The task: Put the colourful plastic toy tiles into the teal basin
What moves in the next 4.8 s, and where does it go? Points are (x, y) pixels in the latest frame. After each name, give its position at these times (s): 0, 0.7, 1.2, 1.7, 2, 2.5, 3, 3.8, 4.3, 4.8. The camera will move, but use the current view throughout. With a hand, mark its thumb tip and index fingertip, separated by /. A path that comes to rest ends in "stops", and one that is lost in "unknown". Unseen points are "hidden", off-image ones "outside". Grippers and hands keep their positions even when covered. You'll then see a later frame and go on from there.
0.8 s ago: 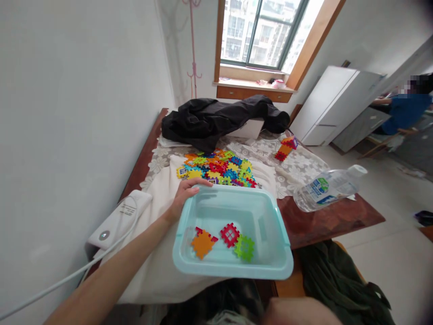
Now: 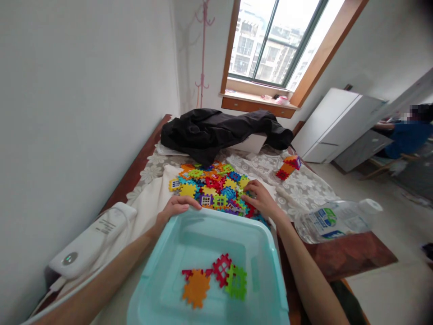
teal plastic basin: (211, 274) (227, 275) (217, 288) (220, 290) (229, 277) (230, 271) (230, 269) (231, 271) stops
yellow and lime toy tiles: (248, 193) (253, 216) outside outside (237, 316) (240, 308) (238, 303) stops
lime and light blue toy tiles: hidden hidden (251, 193) (258, 188) (265, 198) (200, 260) (200, 256) (200, 256) (201, 255) (203, 254)
left hand: (190, 208)/(196, 209) (196, 209)/(204, 210) (198, 218)/(204, 215) (199, 215)/(205, 213) (201, 212)/(206, 210) (199, 211)/(204, 208) (199, 212)/(204, 209) (199, 212)/(204, 210) (201, 210)/(208, 210) (201, 207)/(209, 208)
right hand: (241, 196)/(243, 193) (268, 194)/(254, 192) (247, 196)/(247, 184) (253, 187)/(257, 185) (270, 197)/(260, 187) (242, 193)/(245, 181) (242, 193)/(242, 179) (237, 196)/(234, 191) (239, 196)/(240, 194) (234, 201)/(232, 193)

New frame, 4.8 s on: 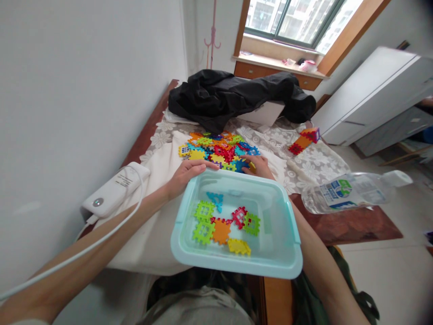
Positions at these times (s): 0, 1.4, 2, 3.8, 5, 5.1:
yellow and blue toy tiles: (249, 166) (222, 225) (221, 224) hidden (222, 220) (223, 220)
yellow and green toy tiles: hidden (245, 165) (250, 162) hidden (249, 234) (250, 234)
turquoise and grey toy tiles: hidden hidden hidden (242, 164) (251, 165) (252, 165)
left hand: (208, 167)/(215, 170) (207, 170)/(214, 171) (203, 175)/(212, 171) unknown
right hand: (240, 170)/(238, 162) (239, 171)/(242, 159) (250, 164)/(248, 156) (237, 172)/(236, 160) (244, 168)/(245, 162) (245, 168)/(247, 162)

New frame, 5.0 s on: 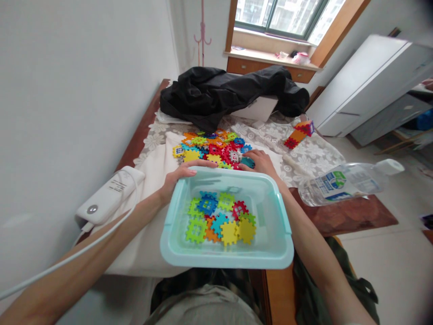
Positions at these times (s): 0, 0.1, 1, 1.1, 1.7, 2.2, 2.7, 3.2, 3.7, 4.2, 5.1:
turquoise and grey toy tiles: (247, 162) (249, 162) (251, 163) (250, 164) (246, 164) (248, 163) (247, 165) (244, 166) (250, 164) (252, 162) (248, 182)
right hand: (240, 165)/(242, 159) (242, 165)/(243, 159) (245, 165)/(243, 160) (244, 167)/(242, 160) (243, 170)/(241, 158) (244, 168)/(241, 158) (244, 174)/(239, 164) (244, 178)/(237, 167) (242, 167)/(241, 165) (245, 164)/(243, 161) (264, 164)/(260, 163)

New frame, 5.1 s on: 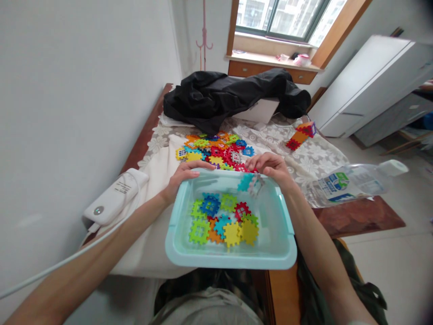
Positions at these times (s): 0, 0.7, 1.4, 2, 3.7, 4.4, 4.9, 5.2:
turquoise and grey toy tiles: (250, 183) (229, 214) (228, 214) (228, 214) hidden hidden hidden hidden
red and grey toy tiles: (235, 158) (239, 160) (239, 162) (241, 165) (237, 236) stops
red toy tile: hidden hidden hidden hidden (240, 167) (250, 165) (239, 207) (237, 206)
right hand: (266, 166)/(261, 165) (240, 175)/(237, 164) (238, 174)/(233, 160) (237, 174)/(232, 160) (236, 175)/(230, 163) (248, 159)/(249, 155) (264, 160)/(253, 168) (239, 171)/(236, 160)

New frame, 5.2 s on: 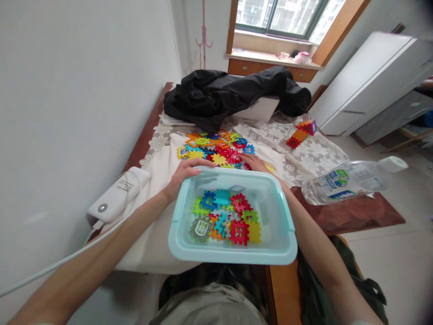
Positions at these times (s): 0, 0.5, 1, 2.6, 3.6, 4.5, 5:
red and turquoise toy tiles: hidden (238, 164) (244, 165) (208, 228) stops
orange and turquoise toy tiles: hidden hidden hidden hidden (239, 167) (258, 151) (265, 153)
right hand: (239, 169)/(236, 158) (237, 172)/(234, 160) (239, 171)/(238, 163) (234, 173)/(232, 169) (235, 180)/(230, 167) (260, 148)/(263, 151) (268, 150)/(267, 145)

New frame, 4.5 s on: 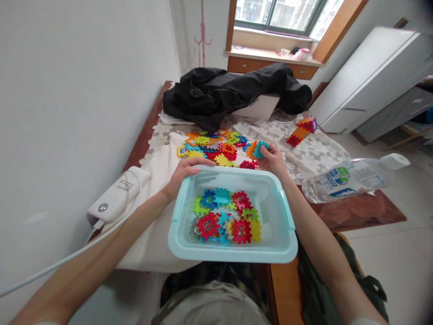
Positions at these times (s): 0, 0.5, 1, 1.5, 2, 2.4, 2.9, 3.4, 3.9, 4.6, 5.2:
orange and turquoise toy tiles: (258, 150) (265, 151) (247, 194) (245, 201) stops
lime and red window tiles: hidden hidden hidden (241, 164) (240, 164) (249, 161) (248, 163) (250, 162) (250, 162) (254, 191) (233, 228)
right hand: (259, 146)/(263, 149) (268, 148)/(267, 143) (280, 148)/(257, 159) (237, 172)/(230, 163) (239, 171)/(231, 160) (243, 164)/(242, 151) (244, 170)/(241, 158) (248, 169)/(241, 157) (247, 169)/(242, 157) (283, 171)/(265, 170) (242, 173)/(239, 167)

